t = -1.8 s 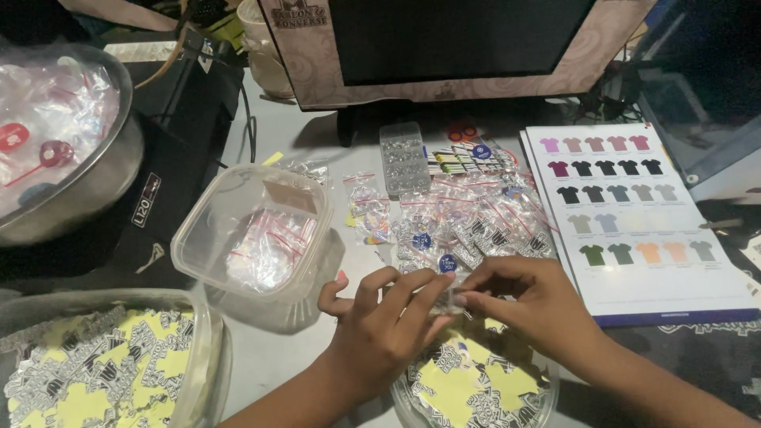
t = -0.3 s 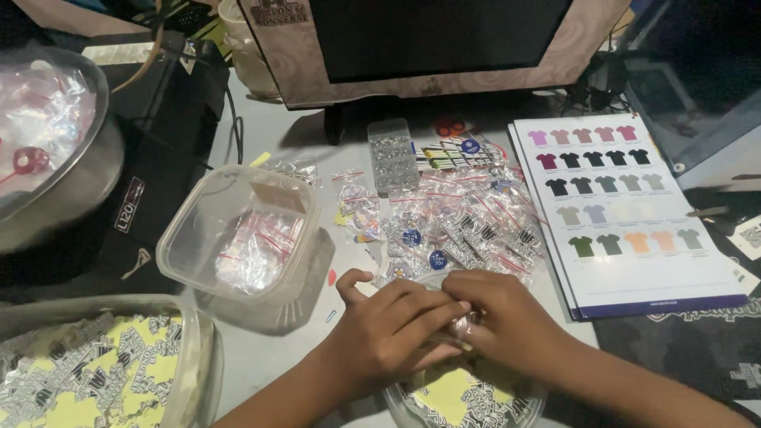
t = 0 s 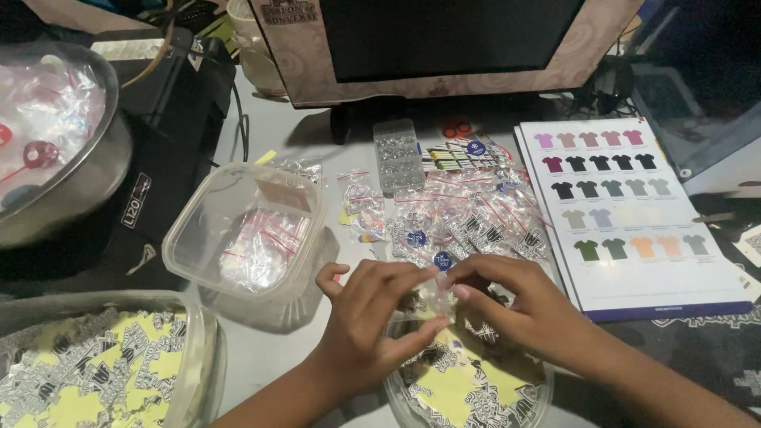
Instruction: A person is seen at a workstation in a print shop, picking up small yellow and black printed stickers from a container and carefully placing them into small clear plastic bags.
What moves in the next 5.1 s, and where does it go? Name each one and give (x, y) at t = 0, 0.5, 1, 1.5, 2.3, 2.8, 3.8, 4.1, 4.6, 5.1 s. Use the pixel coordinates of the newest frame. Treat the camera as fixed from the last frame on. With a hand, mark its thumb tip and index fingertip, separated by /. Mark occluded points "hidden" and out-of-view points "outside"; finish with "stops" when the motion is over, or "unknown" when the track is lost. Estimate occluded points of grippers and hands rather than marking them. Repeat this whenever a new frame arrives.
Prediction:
small clear zip bag: (428, 300) (412, 299) (409, 299) (419, 294) (430, 299) (431, 302) (442, 310) (444, 318) (427, 296) (434, 301)
black and white logo sticker with yellow backing: hidden hidden (458, 306) (462, 284) (441, 294) (435, 299) hidden hidden hidden hidden
left hand: (444, 324)/(430, 271) (440, 318)/(426, 268) (437, 313)/(421, 265) (440, 314)/(426, 265) (443, 311)/(439, 272) (439, 309)/(440, 271) (451, 322)/(451, 278) (456, 332)/(457, 287) (428, 298)/(429, 281) (440, 316)/(434, 291)
right hand: (457, 290)/(441, 288) (435, 338)/(442, 338) (463, 300)/(470, 298) (476, 267)/(469, 265) (455, 288)/(453, 278) (452, 290)/(450, 288) (452, 292)/(438, 276) (455, 300)/(438, 301) (453, 286)/(446, 288) (462, 291)/(461, 290)

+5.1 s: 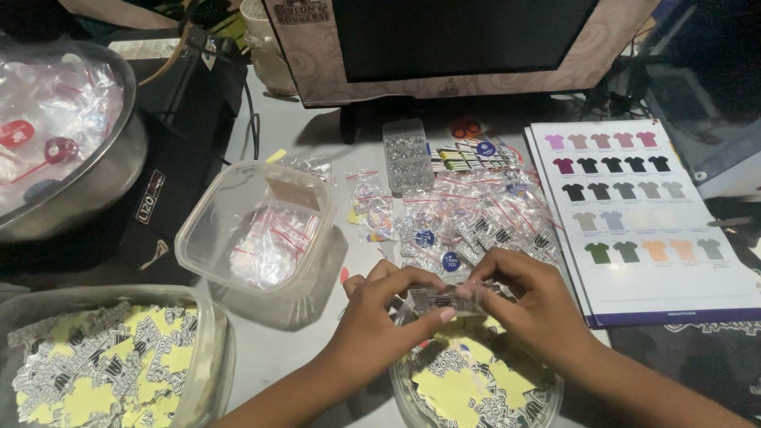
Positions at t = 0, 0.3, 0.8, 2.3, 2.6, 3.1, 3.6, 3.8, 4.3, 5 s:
small clear zip bag: (442, 301) (448, 306) (443, 306) (449, 290) (451, 287) (496, 220) (499, 235) (499, 235) (499, 235) hidden
left hand: (449, 315)/(442, 291) (448, 320)/(448, 295) (443, 309)/(437, 300) (430, 296)/(444, 273) (433, 295)/(436, 275) (411, 274)/(417, 268) (411, 292)/(415, 272) (390, 305)/(387, 281) outside (296, 254)/(278, 232)
right hand: (471, 291)/(470, 290) (462, 301)/(479, 301) (456, 302)/(464, 310) (469, 288)/(470, 290) (475, 277)/(466, 284) (532, 211)/(522, 202) (531, 197)/(544, 167) (560, 196)/(582, 172) (532, 217)/(551, 196) (524, 227)/(533, 208)

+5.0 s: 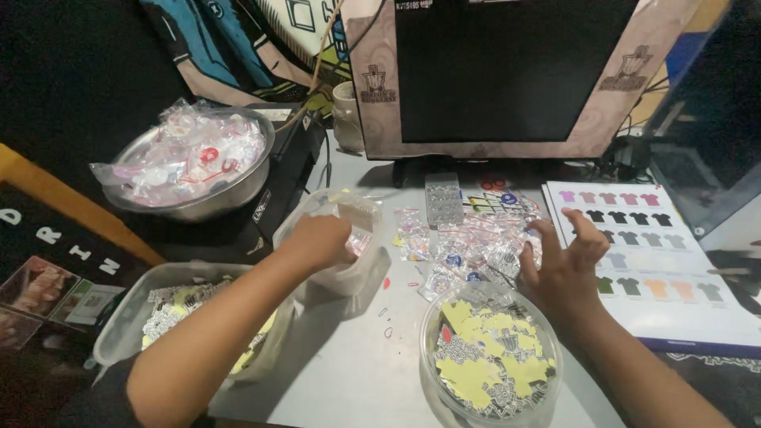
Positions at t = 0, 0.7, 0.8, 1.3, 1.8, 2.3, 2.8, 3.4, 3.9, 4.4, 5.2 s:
small clear zip bag: (354, 244) (415, 225) (457, 275) (473, 285) (464, 285) (461, 293) (468, 297) (471, 289) (471, 296) (464, 291) (456, 287)
left hand: (353, 258)/(341, 242) (400, 211)/(411, 204) (451, 262)/(457, 249) (462, 274)/(463, 270) (479, 304)/(467, 267) (473, 302)/(467, 266) (479, 312)/(471, 272) (484, 304)/(475, 269) (487, 305)/(470, 273) (477, 300)/(466, 271) (479, 302)/(469, 273)
right hand: (529, 247)/(534, 229) (527, 250)/(534, 231) (526, 247)/(534, 231) (487, 283)/(486, 280) (484, 300)/(492, 304) (478, 309)/(493, 304) (477, 311)/(474, 292) (486, 289)/(474, 295) (479, 303)/(461, 290) (494, 287)/(477, 286) (478, 330)/(479, 315)

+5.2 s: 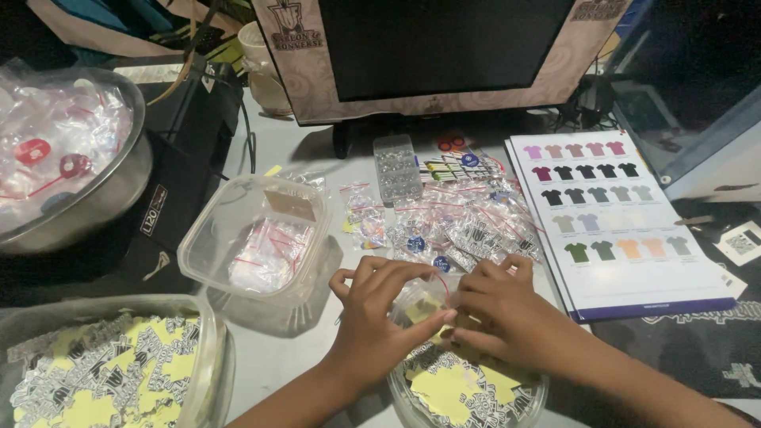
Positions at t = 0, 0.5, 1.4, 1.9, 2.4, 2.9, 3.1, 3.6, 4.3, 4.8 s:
small clear zip bag: (422, 300) (426, 302) (426, 300) (427, 299) (431, 300) (442, 298) (445, 300) (451, 305) (484, 331) (455, 311)
black and white logo sticker with yellow backing: hidden hidden (481, 291) (477, 274) (463, 288) (460, 293) (460, 297) (458, 304) hidden hidden
left hand: (452, 316)/(437, 279) (455, 322)/(437, 281) (454, 319)/(436, 282) (448, 316)/(433, 280) (448, 314)/(430, 274) (447, 306)/(441, 273) (447, 305)/(444, 277) (451, 314)/(453, 285) (483, 339)/(480, 317) (457, 324)/(446, 283)
right hand: (451, 337)/(451, 318) (461, 358)/(468, 341) (503, 303)/(499, 302) (488, 286)/(492, 242) (477, 298)/(480, 285) (474, 301)/(473, 295) (472, 303)/(473, 296) (462, 310)/(469, 301) (478, 335)/(501, 331) (478, 298)/(459, 291)

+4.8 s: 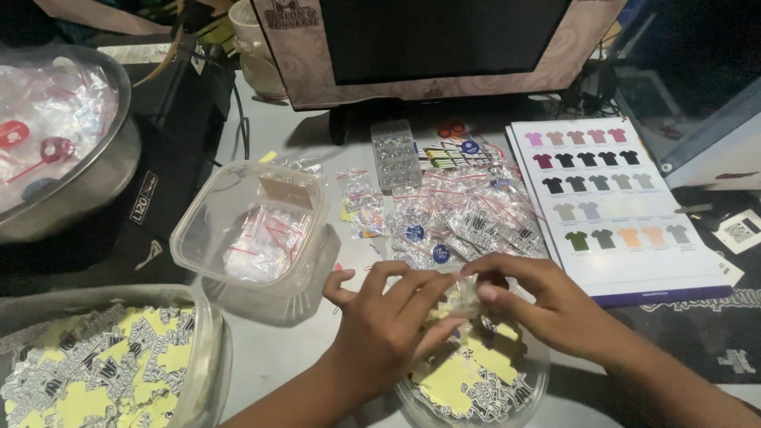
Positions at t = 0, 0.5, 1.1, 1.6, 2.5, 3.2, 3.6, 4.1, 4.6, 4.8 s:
small clear zip bag: (458, 302) (445, 293) (440, 287) (433, 286) (442, 281) (440, 284) (447, 300) (456, 306) (461, 313) (462, 316)
black and white logo sticker with yellow backing: hidden hidden hidden (470, 317) (476, 288) (472, 294) (463, 299) (465, 305) hidden hidden
left hand: (459, 316)/(449, 274) (456, 309)/(441, 264) (452, 304)/(437, 260) (447, 302)/(433, 256) (446, 301)/(428, 258) (449, 306)/(437, 264) (459, 326)/(452, 276) (468, 330)/(464, 284) (476, 335)/(469, 282) (479, 339)/(475, 282)
right hand: (481, 289)/(461, 282) (470, 351)/(477, 337) (499, 371)/(510, 360) (483, 320)/(459, 296) (493, 289)/(484, 277) (471, 288)/(470, 282) (470, 298)/(478, 288) (474, 293)/(485, 293) (467, 301)/(481, 299) (470, 306)/(487, 300)

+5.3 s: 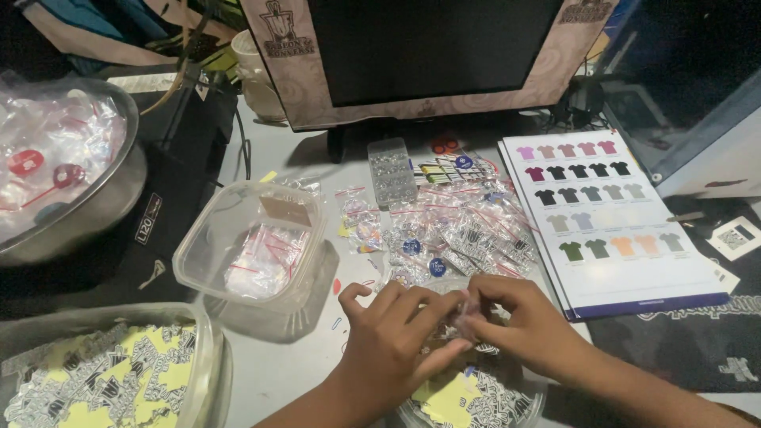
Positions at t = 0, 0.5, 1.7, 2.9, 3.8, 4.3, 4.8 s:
small clear zip bag: (454, 323) (452, 324) (459, 324) (444, 311) (433, 302) (439, 307) (452, 324)
black and white logo sticker with yellow backing: hidden hidden hidden hidden (490, 281) (473, 300) (460, 315)
left hand: (468, 341)/(457, 298) (473, 343)/(461, 296) (441, 316)/(439, 280) (455, 332)/(449, 281) (448, 323)/(442, 280) (453, 332)/(439, 275) (465, 346)/(450, 295)
right hand: (458, 320)/(478, 326) (456, 312)/(471, 322) (456, 324)/(472, 319) (464, 303)/(454, 284) (471, 297)/(473, 284) (462, 321)/(458, 287) (456, 323)/(450, 307)

